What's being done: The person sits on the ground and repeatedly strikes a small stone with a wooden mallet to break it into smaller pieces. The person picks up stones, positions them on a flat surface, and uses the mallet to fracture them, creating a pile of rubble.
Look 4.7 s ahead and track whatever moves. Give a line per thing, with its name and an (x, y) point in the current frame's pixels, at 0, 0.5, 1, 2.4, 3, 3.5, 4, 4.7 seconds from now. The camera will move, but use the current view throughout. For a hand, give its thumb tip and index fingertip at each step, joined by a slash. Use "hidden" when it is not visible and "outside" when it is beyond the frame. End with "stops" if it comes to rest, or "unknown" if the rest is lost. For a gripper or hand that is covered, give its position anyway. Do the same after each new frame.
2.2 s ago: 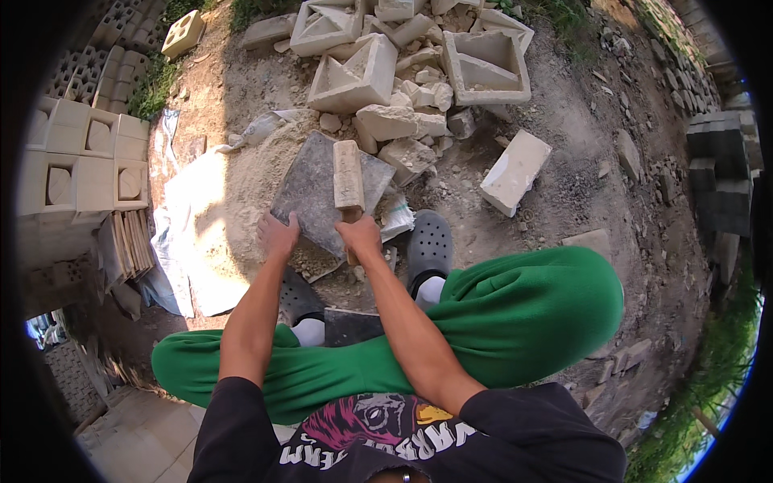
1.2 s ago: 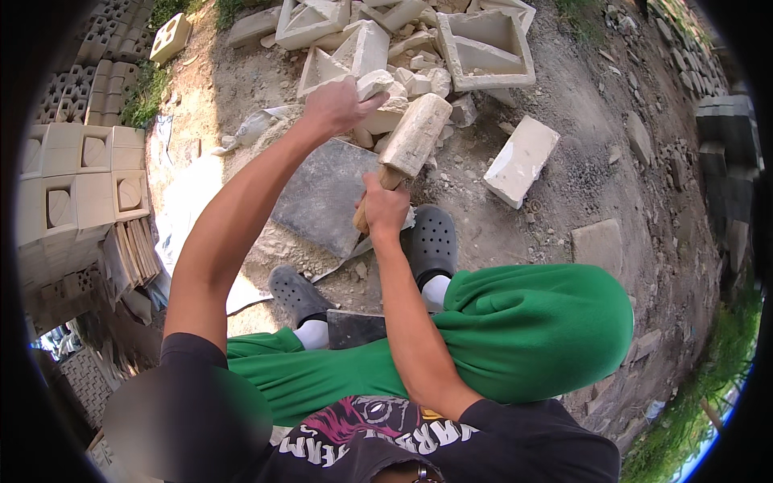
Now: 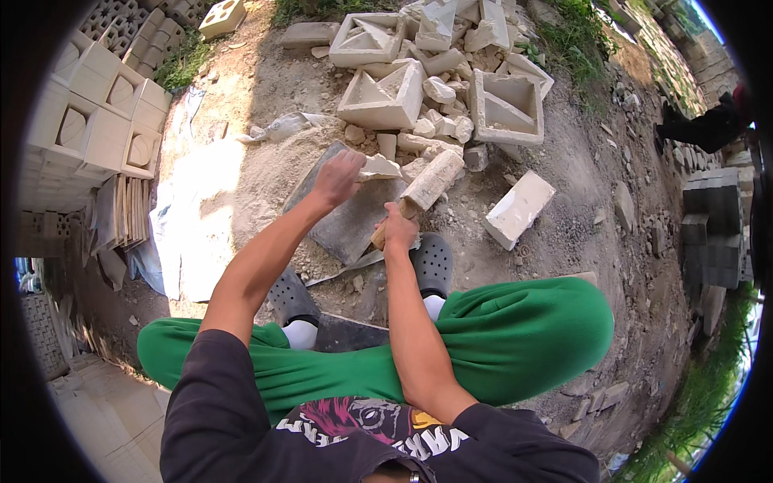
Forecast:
wooden mallet: (425, 191) (426, 185) (405, 196) (364, 201) (359, 187) (346, 177) (345, 184) (336, 198)
large pale stone chunk: (378, 168) (322, 209) (331, 199) (324, 215) (322, 217) stops
left hand: (358, 177)/(360, 166) (302, 225)/(294, 222) (327, 217)/(328, 201) (329, 226)/(311, 211) (329, 227)/(309, 217) (326, 229)/(304, 220) (325, 231)/(304, 220) (332, 235)/(302, 218)
right hand: (388, 204)/(391, 211) (390, 203)/(394, 209) (378, 221)/(383, 227) (356, 243)/(368, 241) (352, 232)/(359, 232) (341, 219)/(353, 219) (343, 227)/(355, 227) (347, 230)/(360, 233)

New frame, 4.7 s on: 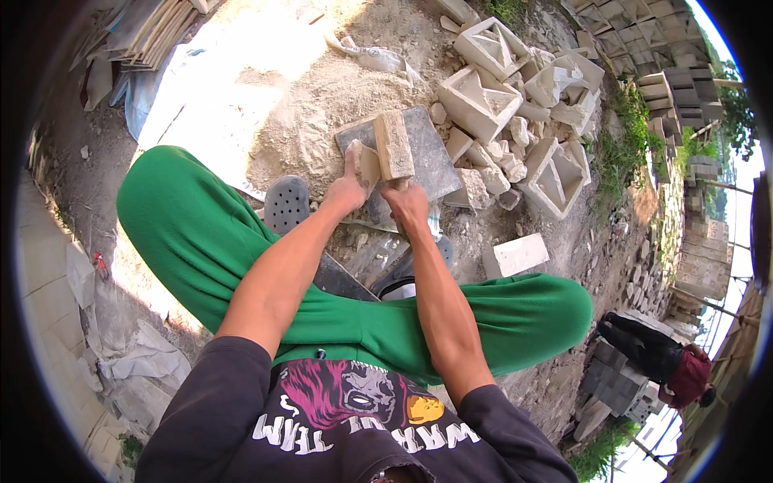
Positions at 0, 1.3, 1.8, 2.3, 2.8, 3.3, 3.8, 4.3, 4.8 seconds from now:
wooden mallet: (395, 155) (397, 155) (395, 157) (393, 154) (394, 149) (396, 144) (393, 147) (396, 144) (402, 136)
right hand: (387, 189)/(393, 197) (389, 187)/(398, 191) (387, 189)/(394, 196) (387, 192)/(396, 198) (391, 187)/(398, 195) (394, 181)/(403, 189) (395, 184)/(402, 190) (392, 182)/(400, 190) (391, 177)/(398, 182)

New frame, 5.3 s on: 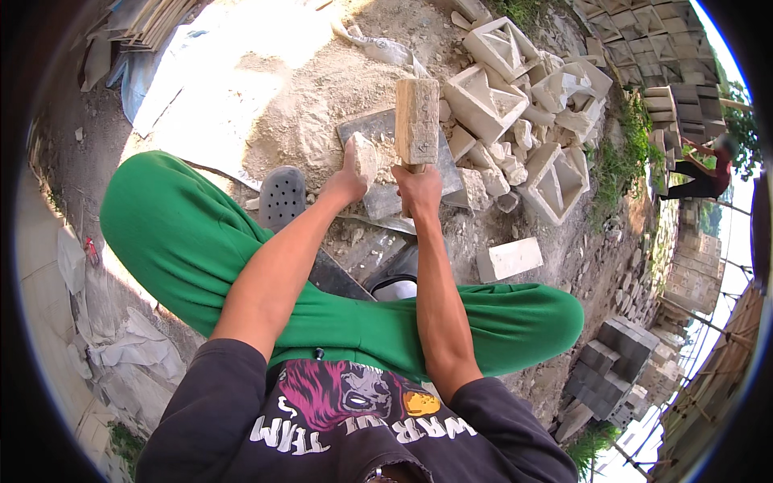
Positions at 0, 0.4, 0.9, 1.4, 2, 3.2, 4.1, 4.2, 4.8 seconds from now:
wooden mallet: (417, 132) (414, 139) (424, 146) (423, 148) (407, 187) (428, 158) (424, 152) (424, 152) (421, 165)
left hand: (363, 180)/(343, 142) (366, 180)/(347, 143) (368, 179)/(349, 141) (370, 176)/(352, 138) (378, 178)/(349, 143) (376, 180)/(346, 147) (372, 186)/(343, 148) (373, 185)/(344, 147) (371, 182)/(349, 160)
right hand: (395, 173)/(400, 179) (401, 181)/(409, 189) (400, 183)/(404, 189) (402, 190)/(408, 196) (384, 216)/(389, 221) (397, 191)/(400, 201) (396, 188)/(399, 195) (396, 187)/(400, 195) (396, 193)/(396, 204)

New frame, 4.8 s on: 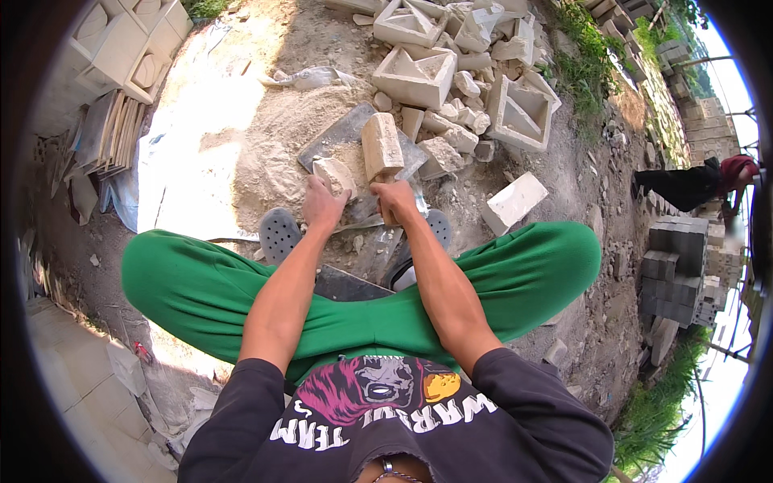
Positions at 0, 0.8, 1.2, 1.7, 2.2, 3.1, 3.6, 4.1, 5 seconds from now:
wooden mallet: (383, 156) (384, 155) (381, 138) (378, 147) (379, 161) (387, 152) (369, 156) stops
large pale stone chunk: (336, 176) (339, 178) (336, 177) (338, 176) (340, 178) (357, 169) (341, 175) stops
left hand: (348, 191)/(321, 182) (346, 174)/(336, 174) (337, 182)/(318, 167) (342, 182)/(324, 167) (331, 162)/(313, 156) (352, 158)/(353, 153) (335, 166)/(316, 158) (351, 183)/(316, 166) (343, 186)/(319, 162)
right hand: (373, 190)/(378, 200) (370, 187)/(372, 198) (372, 178)/(380, 183) (372, 183)/(382, 185) (378, 198)/(386, 205) (382, 190)/(391, 197) (370, 192)/(379, 199) (373, 186)/(384, 193) (380, 194)/(388, 199)

